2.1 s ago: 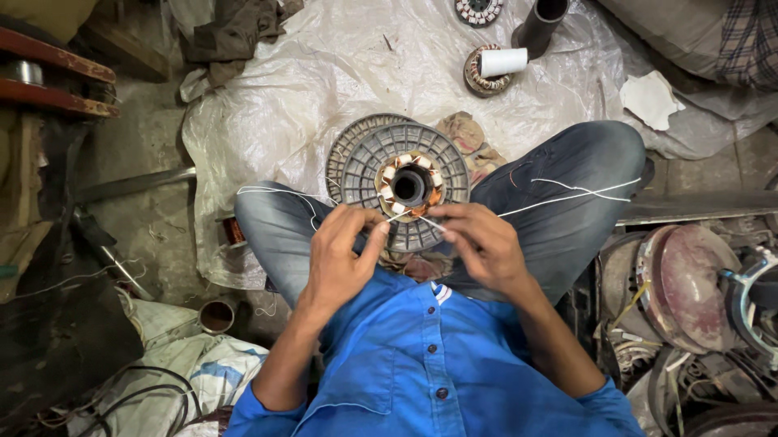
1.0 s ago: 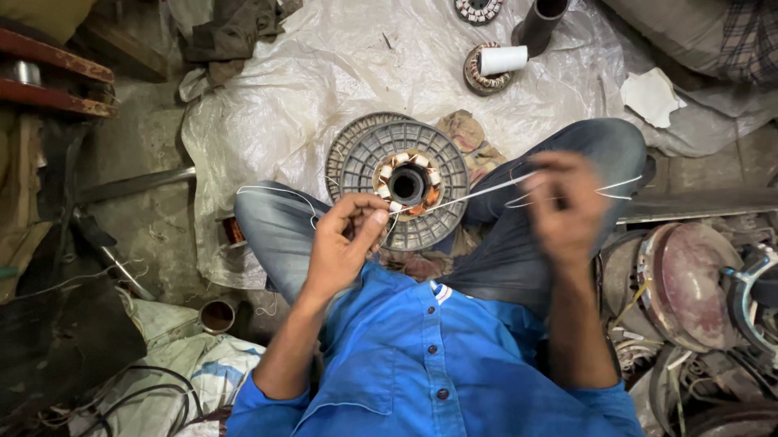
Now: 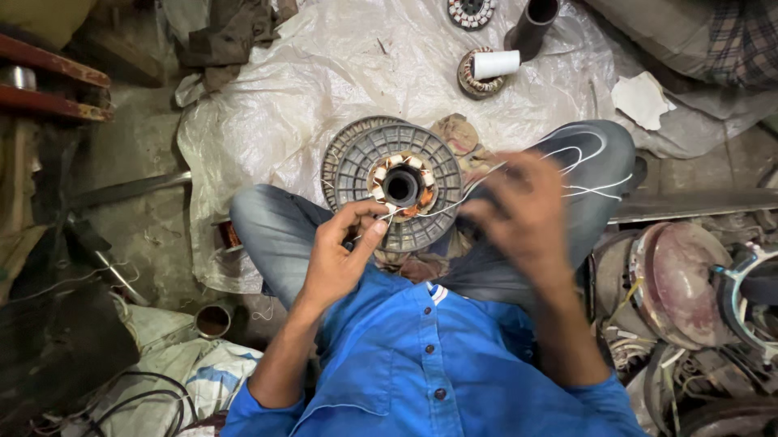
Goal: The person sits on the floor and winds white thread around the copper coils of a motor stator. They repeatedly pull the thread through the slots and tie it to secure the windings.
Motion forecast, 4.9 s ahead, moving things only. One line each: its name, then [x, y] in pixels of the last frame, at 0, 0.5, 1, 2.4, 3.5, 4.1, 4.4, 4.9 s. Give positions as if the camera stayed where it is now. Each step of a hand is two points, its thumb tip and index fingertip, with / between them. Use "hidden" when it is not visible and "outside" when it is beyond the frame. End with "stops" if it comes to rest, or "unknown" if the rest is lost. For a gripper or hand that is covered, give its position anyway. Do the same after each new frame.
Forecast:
white thread: [462, 200] [504, 186] [505, 181] [544, 165] stops
left hand: [383, 225]/[385, 210] [376, 227]/[379, 214] [374, 230]/[378, 217] [387, 231]/[391, 217] [394, 225]/[396, 201] [400, 220]/[399, 207] [402, 229]/[402, 209] [404, 219]/[404, 206]
right hand: [469, 216]/[483, 183] [598, 145]/[616, 146] [595, 150]/[592, 158] [434, 222]/[441, 215] [408, 253]/[406, 237] [443, 229]/[442, 220] [432, 240]/[429, 229] [405, 262]/[397, 244]

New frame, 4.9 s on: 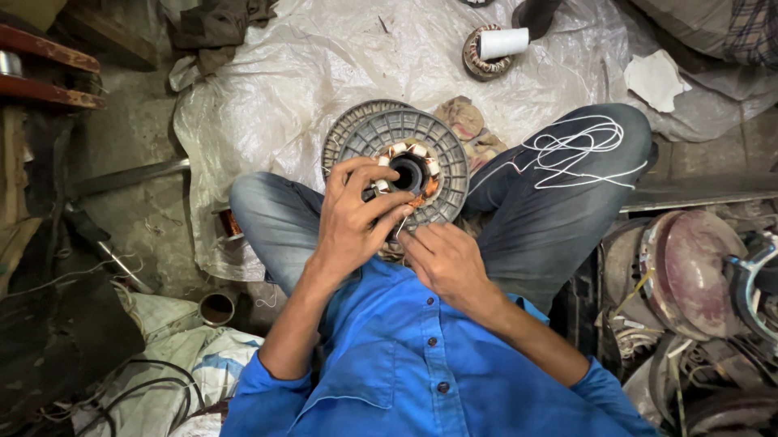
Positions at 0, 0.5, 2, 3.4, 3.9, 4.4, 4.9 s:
white thread: [559, 153] [560, 152] [453, 191] [392, 164] [372, 177] [387, 225] [357, 222]
left hand: [408, 209]/[408, 195] [394, 215]/[409, 199] [305, 228]/[306, 231] [252, 183]/[204, 163] [178, 195]/[188, 200] [376, 233]/[373, 225] [344, 227]/[318, 193]
right hand: [409, 252]/[400, 234] [394, 256]/[393, 242] [518, 175]/[525, 167] [465, 179]/[471, 168] [481, 170]/[485, 159] [407, 230]/[412, 220] [448, 200]/[449, 191]

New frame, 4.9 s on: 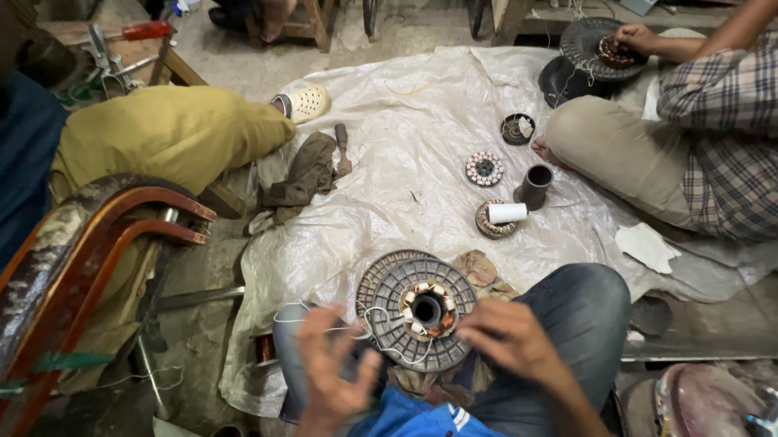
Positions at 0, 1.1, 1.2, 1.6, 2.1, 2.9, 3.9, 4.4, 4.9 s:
white thread: [387, 348] [369, 357] [358, 351] [344, 339] [338, 333] [327, 330] [337, 339] [425, 375] [437, 333]
left hand: [376, 351]/[360, 319] [440, 416]/[438, 408] [421, 388]/[418, 383] [424, 356]/[421, 349] [426, 335]/[424, 331] [428, 346]/[424, 326] [436, 371]/[433, 360] [446, 408]/[448, 404] [383, 342]/[405, 345]
right hand: [463, 336]/[463, 328] [529, 298]/[526, 289] [478, 331]/[473, 319] [442, 356]/[441, 341] [457, 338]/[458, 333] [458, 309]/[457, 306] [448, 352]/[448, 328] [470, 378]/[463, 365] [573, 301]/[572, 310]

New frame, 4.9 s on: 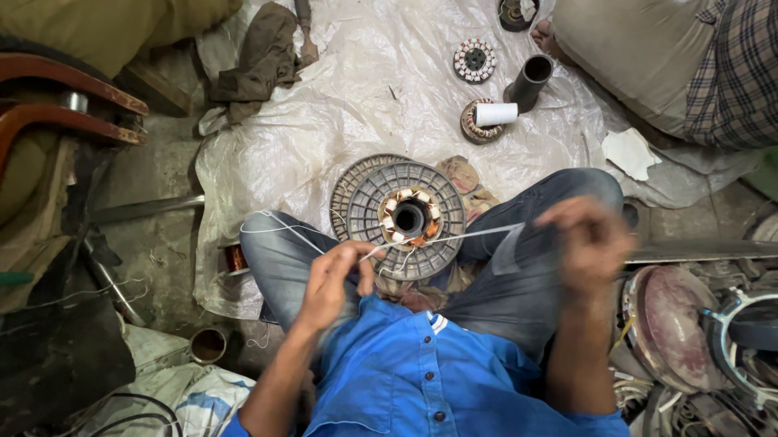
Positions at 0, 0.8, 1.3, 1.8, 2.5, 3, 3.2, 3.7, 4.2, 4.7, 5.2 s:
white thread: [419, 243] [411, 247] [420, 245] [477, 228] [540, 202] [495, 218] [553, 201] [554, 199] [532, 208] [501, 216] [510, 211]
left hand: [360, 254]/[383, 255] [389, 266]/[387, 260] [391, 263]/[391, 261] [389, 264]/[385, 261] [389, 266]/[388, 263] [384, 263]/[382, 262] [384, 265]/[383, 264] [378, 270]/[383, 269] [380, 221]/[378, 183] [404, 269]/[406, 253] [404, 266]/[406, 257]
right hand: [569, 209]/[568, 218] [468, 253]/[475, 249] [437, 262]/[443, 242] [506, 217]/[525, 194] [454, 258]/[463, 229] [519, 194]/[541, 186] [450, 254]/[456, 244] [473, 244]/[478, 235] [405, 264]/[400, 249] [403, 278]/[407, 266] [413, 251]/[404, 233]

